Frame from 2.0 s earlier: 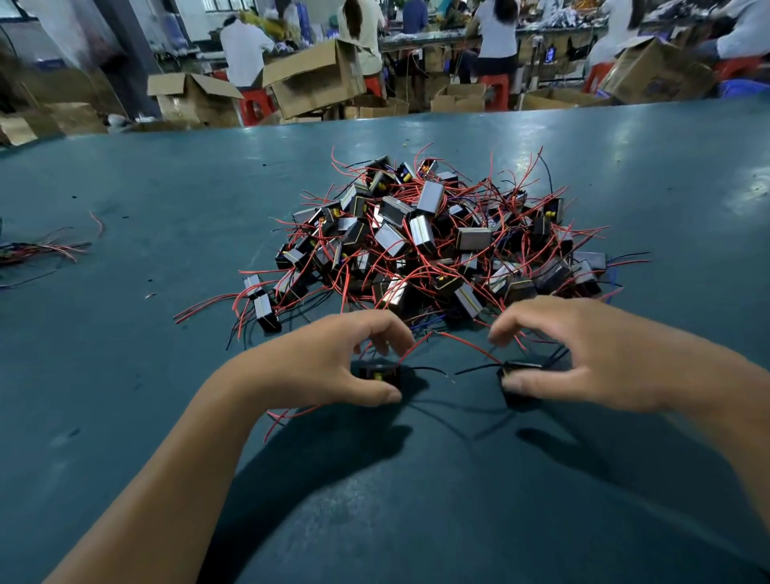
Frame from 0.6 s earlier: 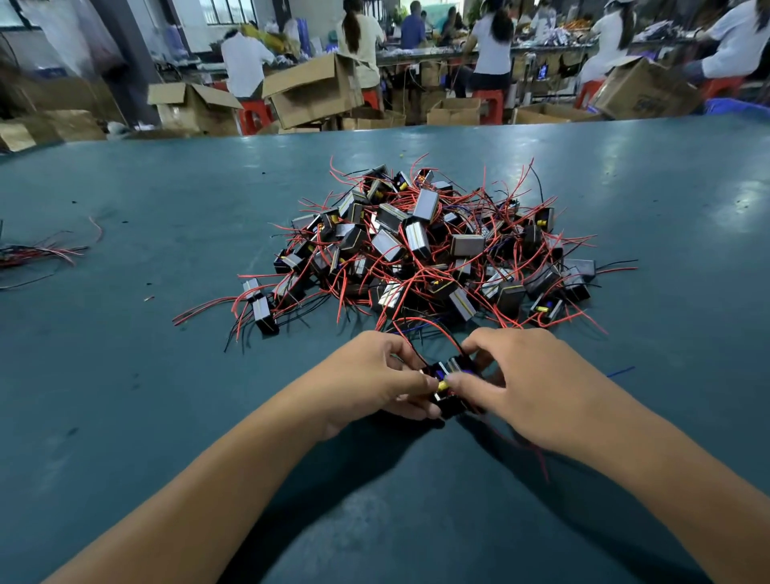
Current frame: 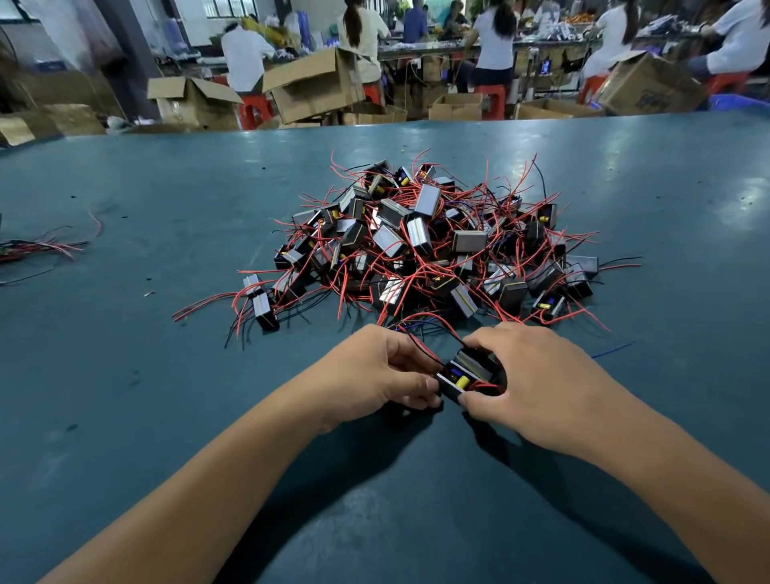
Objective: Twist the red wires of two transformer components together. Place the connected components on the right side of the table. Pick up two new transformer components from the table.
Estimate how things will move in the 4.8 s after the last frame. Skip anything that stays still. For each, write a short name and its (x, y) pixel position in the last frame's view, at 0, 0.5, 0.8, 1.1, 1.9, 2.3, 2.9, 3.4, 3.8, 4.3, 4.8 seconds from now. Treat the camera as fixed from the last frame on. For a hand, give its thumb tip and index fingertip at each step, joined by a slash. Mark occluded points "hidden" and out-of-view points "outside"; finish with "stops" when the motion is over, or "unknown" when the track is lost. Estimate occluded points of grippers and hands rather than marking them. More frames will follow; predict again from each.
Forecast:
black transformer with red wires: (455, 380) (471, 362) (575, 244) (649, 244) (661, 252) stops
black transformer with red wires: (478, 365) (493, 351) (607, 234) (640, 238) (697, 246) stops
black transformer with red wires: hidden hidden hidden hidden hidden hidden (519, 231) (521, 223) (581, 120) (608, 200) (528, 286)
black transformer with red wires: hidden hidden hidden hidden hidden hidden (453, 311) (453, 311) (453, 311) (453, 311) (474, 359)
pile of wired transformers: (419, 250) (419, 250) (419, 250) (419, 250) (419, 250) (412, 242) (384, 241) stops
left hand: (429, 386)/(435, 378) (446, 373)/(450, 366) (452, 362)/(458, 364) (458, 374)/(470, 359) (458, 362)/(473, 350) (458, 354)/(469, 336) (391, 302)/(379, 276) (389, 303)/(387, 302) (394, 298)/(398, 299) (431, 333)/(440, 326) (462, 350)/(466, 302)
right hand: (452, 390)/(456, 342) (469, 377)/(473, 336) (559, 248)/(590, 225) (640, 254)/(681, 236) (575, 262)/(579, 253) (534, 251)/(531, 252) (435, 256)/(437, 259) (516, 228)/(530, 229) (585, 109)/(587, 116) (613, 194)/(570, 208) (542, 282)/(514, 273)

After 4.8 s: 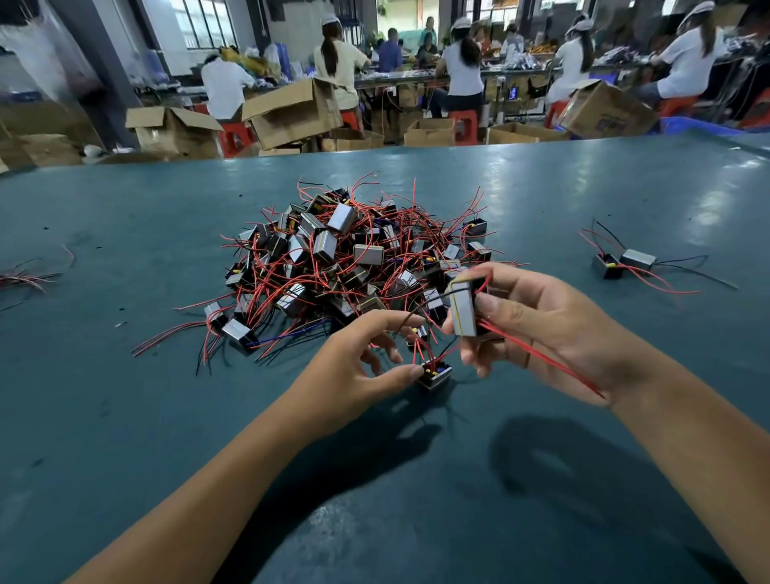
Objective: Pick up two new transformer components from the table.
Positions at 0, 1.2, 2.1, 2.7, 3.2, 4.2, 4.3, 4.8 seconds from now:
black transformer with red wires: (463, 307) (480, 375) (471, 380) (463, 385) stops
black transformer with red wires: (433, 374) (341, 378) (323, 355) (312, 352) (303, 350) stops
black transformer with red wires: (475, 226) (475, 226) (475, 226) (475, 226) (473, 228) (516, 187) (514, 181) (390, 336)
left hand: (420, 367)/(423, 321) (353, 315)/(347, 298) (340, 357)/(348, 331) (393, 348)/(396, 352) (418, 366)/(418, 373) (397, 349)/(401, 350) (389, 339)/(393, 340) (405, 351)/(408, 318)
right hand: (477, 302)/(454, 295) (473, 366)/(474, 364) (464, 385)/(466, 364) (504, 227)/(495, 231) (496, 239)/(479, 215) (513, 189)/(542, 176) (507, 186)/(538, 168) (405, 358)/(419, 302)

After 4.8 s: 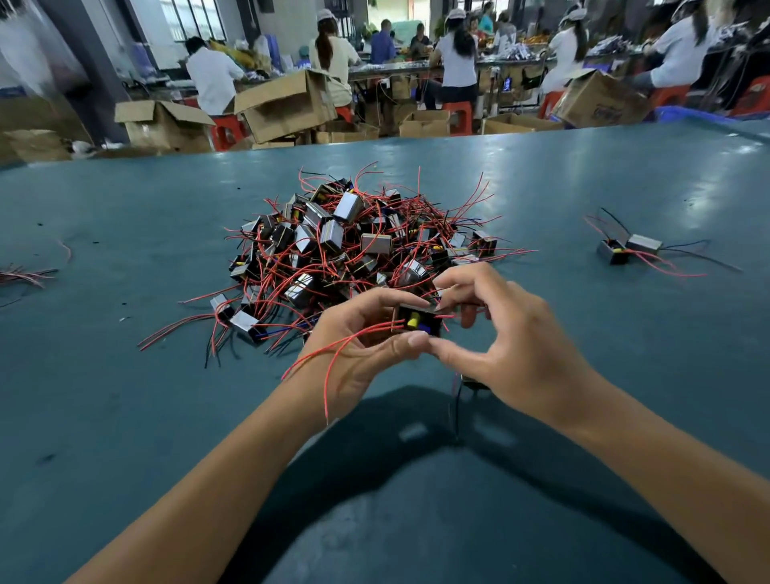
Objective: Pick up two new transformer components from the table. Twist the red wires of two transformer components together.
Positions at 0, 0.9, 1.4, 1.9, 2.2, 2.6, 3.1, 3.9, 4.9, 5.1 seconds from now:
black transformer with red wires: (475, 383) (475, 383) (475, 383) (475, 383) (475, 383) (475, 383) (480, 370) (477, 367) (475, 374) (475, 378)
black transformer with red wires: (419, 320) (389, 379) (376, 395) (386, 386) (384, 384) (384, 386) (382, 391) (387, 378) (391, 378) (395, 381)
left hand: (424, 337)/(426, 305) (395, 397)/(396, 364) (405, 341)/(414, 335) (402, 355)/(408, 345) (396, 351)/(399, 344) (394, 347)/(409, 349) (416, 373)/(408, 344) (436, 372)/(423, 358) (431, 347)/(424, 329) (444, 354)/(435, 334)
right hand: (424, 345)/(437, 288) (457, 345)/(466, 350) (448, 345)/(439, 333) (484, 311)/(468, 307) (481, 350)/(467, 329) (451, 387)/(450, 380) (467, 343)/(470, 334) (476, 355)/(475, 349) (495, 397)/(472, 391) (457, 359)/(447, 339)

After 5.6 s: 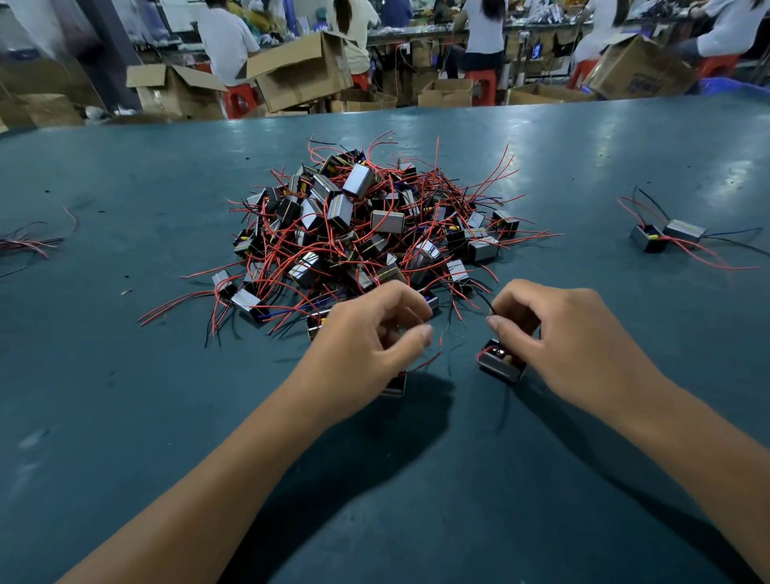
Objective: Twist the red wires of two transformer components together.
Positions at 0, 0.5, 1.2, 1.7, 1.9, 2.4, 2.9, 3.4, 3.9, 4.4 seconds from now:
black transformer with red wires: (392, 384) (394, 384) (376, 385) (388, 392) (398, 390) (396, 392) (398, 403) (400, 399) (396, 404) (396, 406)
left hand: (426, 332)/(427, 324) (416, 335)/(426, 323) (400, 322)/(401, 322) (430, 334)/(429, 347) (430, 333)/(429, 352) (431, 337)/(433, 347) (435, 333)/(434, 348) (445, 339)/(444, 348) (442, 332)/(445, 342) (446, 339)/(445, 349)
right hand: (490, 318)/(500, 325) (488, 308)/(486, 287) (456, 353)/(465, 361) (461, 315)/(463, 331) (472, 313)/(459, 318) (449, 346)/(459, 341) (455, 345)/(457, 342) (467, 332)/(467, 335) (453, 332)/(451, 315) (457, 327)/(462, 331)

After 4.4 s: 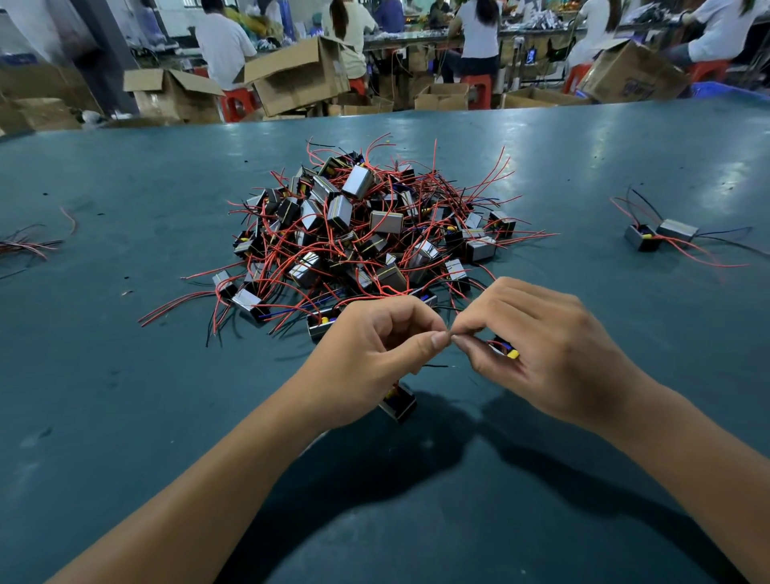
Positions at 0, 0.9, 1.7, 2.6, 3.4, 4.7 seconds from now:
black transformer with red wires: (504, 348) (503, 357) (518, 361) hidden (498, 357) hidden
black transformer with red wires: (397, 401) (393, 409) hidden hidden (385, 411) hidden
left hand: (445, 335)/(445, 344) (443, 341)/(443, 350) (435, 337)/(435, 347) (441, 342)/(443, 349) (448, 348)/(445, 359) (441, 356)/(445, 360)
right hand: (456, 322)/(461, 326) (461, 330)/(465, 337) (465, 334)/(476, 341) (465, 345)/(468, 360) (467, 336)/(470, 349) (466, 355)/(473, 373)

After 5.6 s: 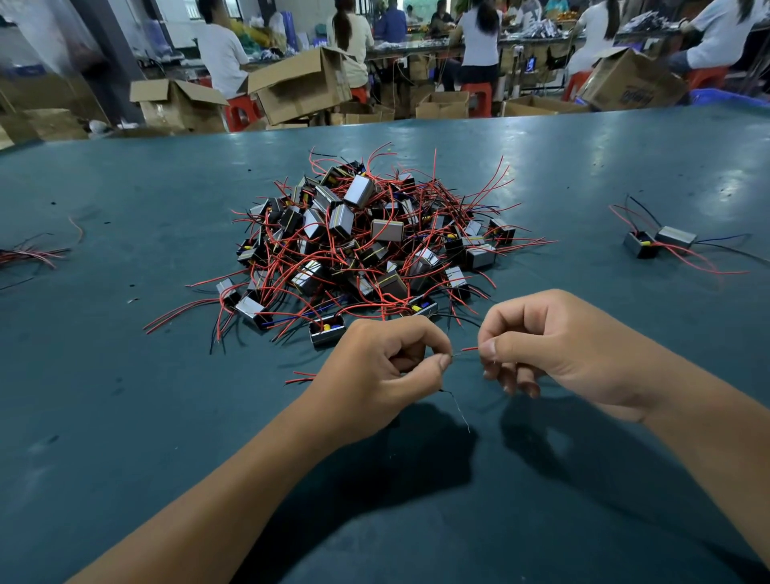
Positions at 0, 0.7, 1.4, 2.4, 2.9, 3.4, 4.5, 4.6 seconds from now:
left hand: (441, 356)/(442, 367) (443, 348)/(443, 359) (435, 354)/(440, 347) (437, 350)/(440, 354) (441, 350)/(444, 354) stops
right hand: (481, 352)/(486, 364) (471, 347)/(467, 333) (491, 324)/(494, 334) (455, 342)/(466, 358) (461, 348)/(464, 348) (456, 344)/(472, 364) (467, 339)/(477, 348) (468, 340)/(478, 348)

